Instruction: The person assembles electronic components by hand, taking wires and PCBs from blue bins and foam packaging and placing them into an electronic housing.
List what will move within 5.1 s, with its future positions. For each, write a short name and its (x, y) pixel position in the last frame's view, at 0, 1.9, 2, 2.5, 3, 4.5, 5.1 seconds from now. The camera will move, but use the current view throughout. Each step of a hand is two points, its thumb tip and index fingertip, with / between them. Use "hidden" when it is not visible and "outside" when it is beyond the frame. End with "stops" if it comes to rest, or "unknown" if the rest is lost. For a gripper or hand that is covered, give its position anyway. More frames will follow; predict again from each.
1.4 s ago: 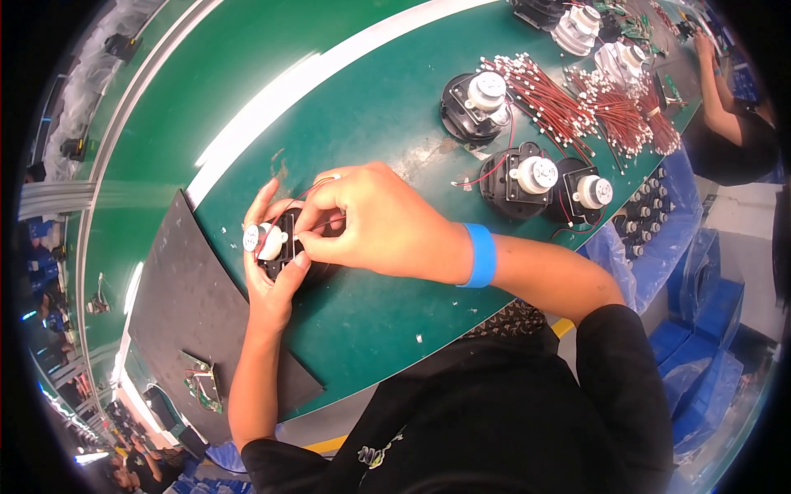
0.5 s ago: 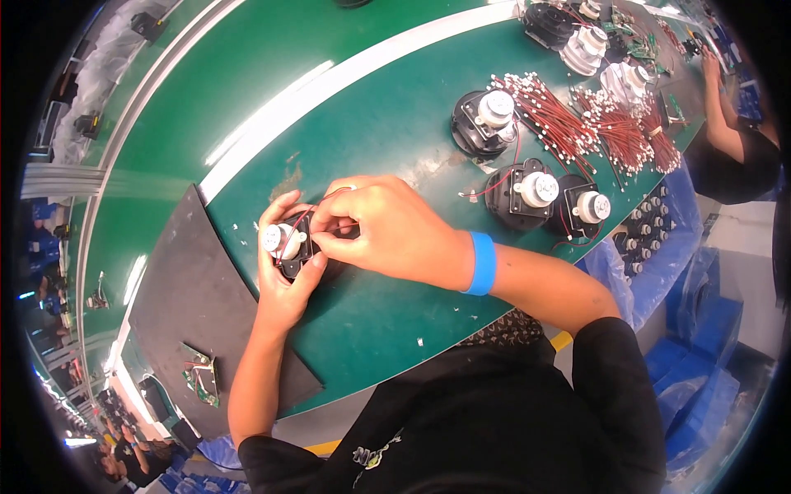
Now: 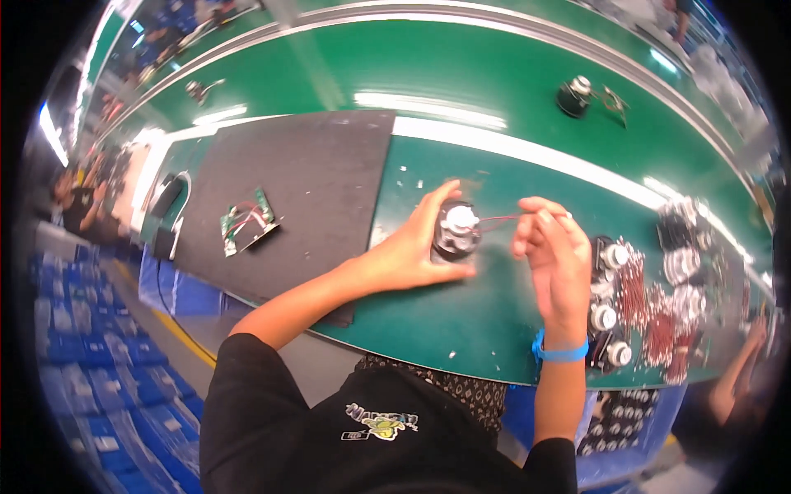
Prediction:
wired pair of green circuit boards: (256, 228) (203, 156) (243, 169) (440, 276) (446, 287) (393, 240) (384, 237)
red and black wire with white plugs: (501, 201) (501, 201) (501, 201) (501, 201) (501, 201) (488, 224) (504, 215)
left hand: (467, 275)/(457, 182) (171, 156)/(177, 136) (216, 158)/(217, 125) (440, 229)/(459, 224) (435, 258)/(462, 245) (363, 194)/(410, 195) (365, 189)/(405, 174)
right hand: (546, 214)/(523, 203) (505, 216)/(486, 210) (508, 218)/(491, 212) (477, 237)/(476, 225) (455, 265)/(460, 250) (500, 241)/(493, 219) (524, 210)/(511, 200)

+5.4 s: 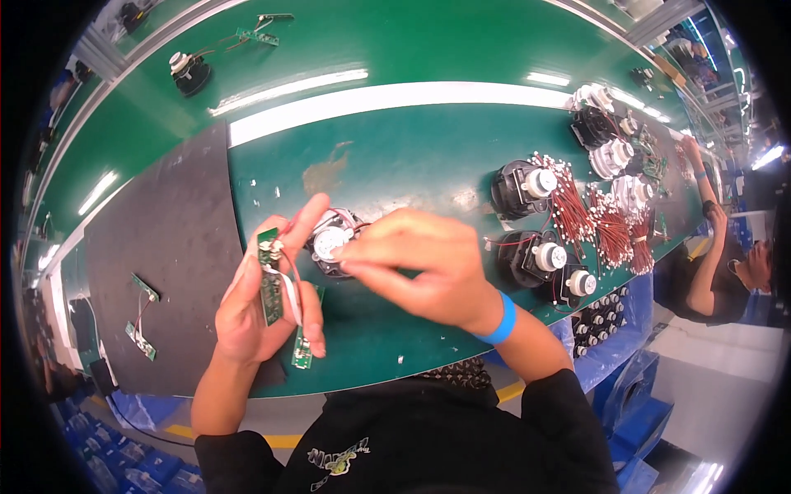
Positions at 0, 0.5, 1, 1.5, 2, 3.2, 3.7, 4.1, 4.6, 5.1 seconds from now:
black housing with white motor: (334, 243) (334, 243) (334, 243) (334, 243) (334, 243) (313, 192) (256, 46) stops
wired pair of green circuit boards: (283, 294) (314, 308) (304, 305) (296, 313) (292, 317) (200, 141) (160, 105) stops
red and black wire with white plugs: hidden hidden hidden hidden hidden hidden hidden (556, 169) (555, 94) (362, 170)
red and black wire with white plugs: (352, 228) (362, 231) (371, 238) (371, 240) (371, 237) hidden hidden hidden hidden hidden
left hand: (242, 253)/(285, 210) (292, 291)/(319, 242) (296, 298)/(329, 238) (302, 303)/(325, 237) (301, 302)/(311, 232) (246, 68)/(261, 37) outside (552, 160)/(552, 154) (520, 97)/(527, 89) (290, 195)/(292, 154)
right hand: (358, 264)/(349, 251) (342, 288)/(327, 276) (344, 286)/(341, 278) (345, 290)/(344, 282) (344, 282)/(352, 278) (316, 304)/(319, 296) (274, 302)/(286, 293) (287, 311)/(298, 296) (296, 304)/(300, 286) (342, 226)/(353, 189)

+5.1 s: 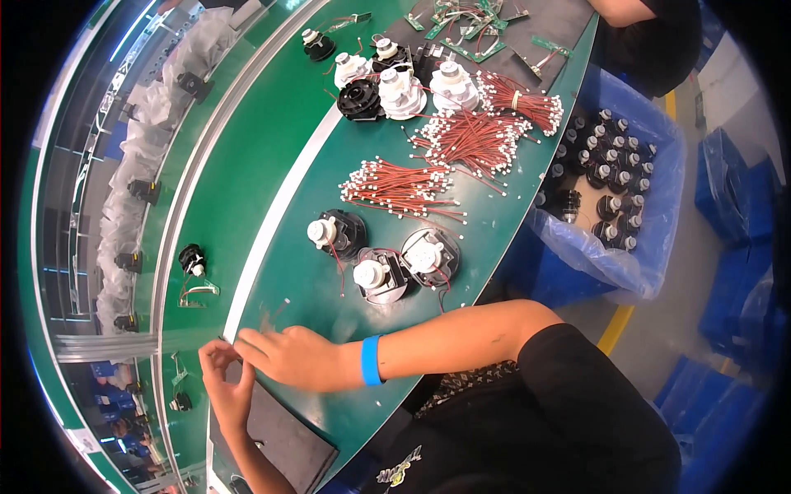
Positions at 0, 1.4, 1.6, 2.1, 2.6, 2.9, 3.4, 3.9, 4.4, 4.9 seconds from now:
black housing with white motor: (336, 233) (276, 356) (279, 355) (285, 359) (284, 356) (286, 358) stops
red and black wire with white plugs: (260, 324) (267, 356) (276, 339) (312, 347) stops
left hand: (246, 361)/(228, 347) (308, 360)/(253, 329) (310, 361)/(256, 331) (316, 363)/(261, 333) (314, 358)/(266, 330) (316, 361)/(267, 331) (317, 360)/(273, 336) stops
right hand: (271, 359)/(248, 346) (278, 352)/(284, 351) (288, 335)/(293, 334) (300, 344)/(307, 346) (296, 344)/(307, 346) (300, 348)/(310, 350) stops

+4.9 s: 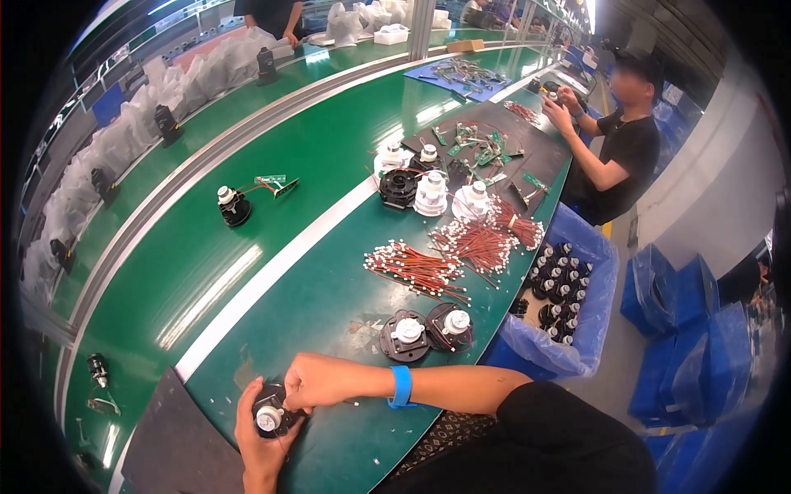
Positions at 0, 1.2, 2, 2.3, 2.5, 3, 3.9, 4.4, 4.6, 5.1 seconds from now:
black housing with white motor: (273, 411) (289, 426) (286, 407) stops
wired pair of green circuit boards: outside outside outside outside outside outside (268, 464) (274, 458) (279, 456) (306, 462)
red and black wire with white plugs: (321, 403) hidden (332, 366) stops
left hand: (302, 420)/(257, 387) (324, 446)/(265, 391) outside outside outside outside (222, 419)/(267, 409) (243, 428)/(273, 404) (255, 430)/(278, 406) (278, 440)/(291, 412)
right hand: (291, 405)/(304, 407) (295, 429)/(278, 428) (282, 386)/(269, 368) (290, 375)/(274, 351) (294, 367)/(278, 345) (291, 369)/(279, 364) (288, 398)/(278, 401) (284, 407)/(275, 406) (287, 411)/(278, 406) (295, 426)/(284, 423)

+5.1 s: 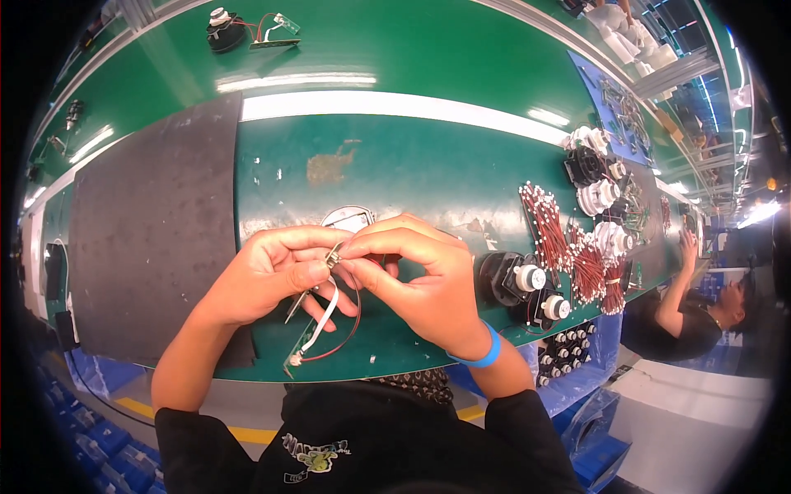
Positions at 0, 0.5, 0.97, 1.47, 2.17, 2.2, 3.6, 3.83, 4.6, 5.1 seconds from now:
wired pair of green circuit boards: (315, 306) (326, 303) (333, 303) (335, 299) (340, 297) (339, 297) (327, 297) (331, 300) (325, 310) (331, 309)
left hand: (328, 264)/(355, 243) (333, 270)/(354, 238) (332, 268)/(356, 237) (333, 273)/(354, 237) (331, 277)/(352, 236) (331, 278)/(351, 236) (319, 294)/(344, 258) (317, 295)/(344, 262) (320, 274)/(345, 268) (321, 285)/(344, 269)
right hand: (357, 264)/(353, 252) (355, 277)/(356, 264) (356, 271)/(361, 260) (356, 269)/(358, 263) (352, 270)/(359, 258) (352, 269)/(359, 258) (347, 285)/(351, 274) (349, 285)/(354, 276) (349, 288)/(353, 274) (354, 291)/(358, 280)

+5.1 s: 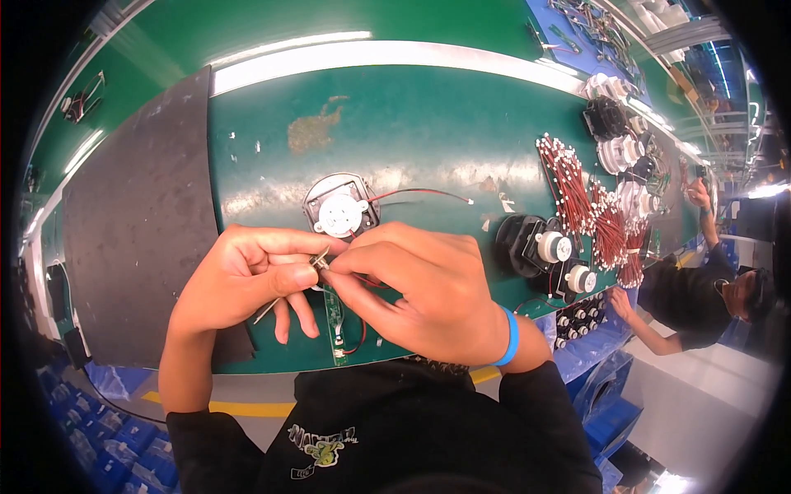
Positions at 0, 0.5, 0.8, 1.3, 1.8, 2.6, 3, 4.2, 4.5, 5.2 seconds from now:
black housing with white motor: (341, 207) (341, 207) (341, 207) (341, 207) (341, 207) (341, 207) (341, 207) (268, 187) (171, 42) (123, 29)
wired pair of green circuit boards: (321, 303) (303, 319) (307, 316) (204, 245) (220, 239) (295, 283) (300, 286) (164, 181) (146, 36) (104, 40)
red and black wire with white plugs: (420, 190) (420, 190) (420, 190) (383, 190) (380, 193) (365, 192) (368, 206) hidden hidden hidden
left hand: (311, 271)/(338, 247) (291, 314)/(316, 276) (291, 311)/(316, 280) (168, 166)/(227, 157) (165, 164)/(235, 135) (265, 231)/(318, 183) (267, 253)/(320, 195) (128, 100)/(175, 61) (133, 2)/outside outside/(280, 5)
right hand: (349, 275)/(352, 264) (336, 297)/(325, 280) (331, 294)/(324, 277) (372, 210)/(383, 177) (410, 178)/(408, 151) (329, 253)/(329, 243) (338, 251)/(328, 242) (328, 245)/(321, 212) (306, 260)/(297, 233) (295, 268)/(304, 258)

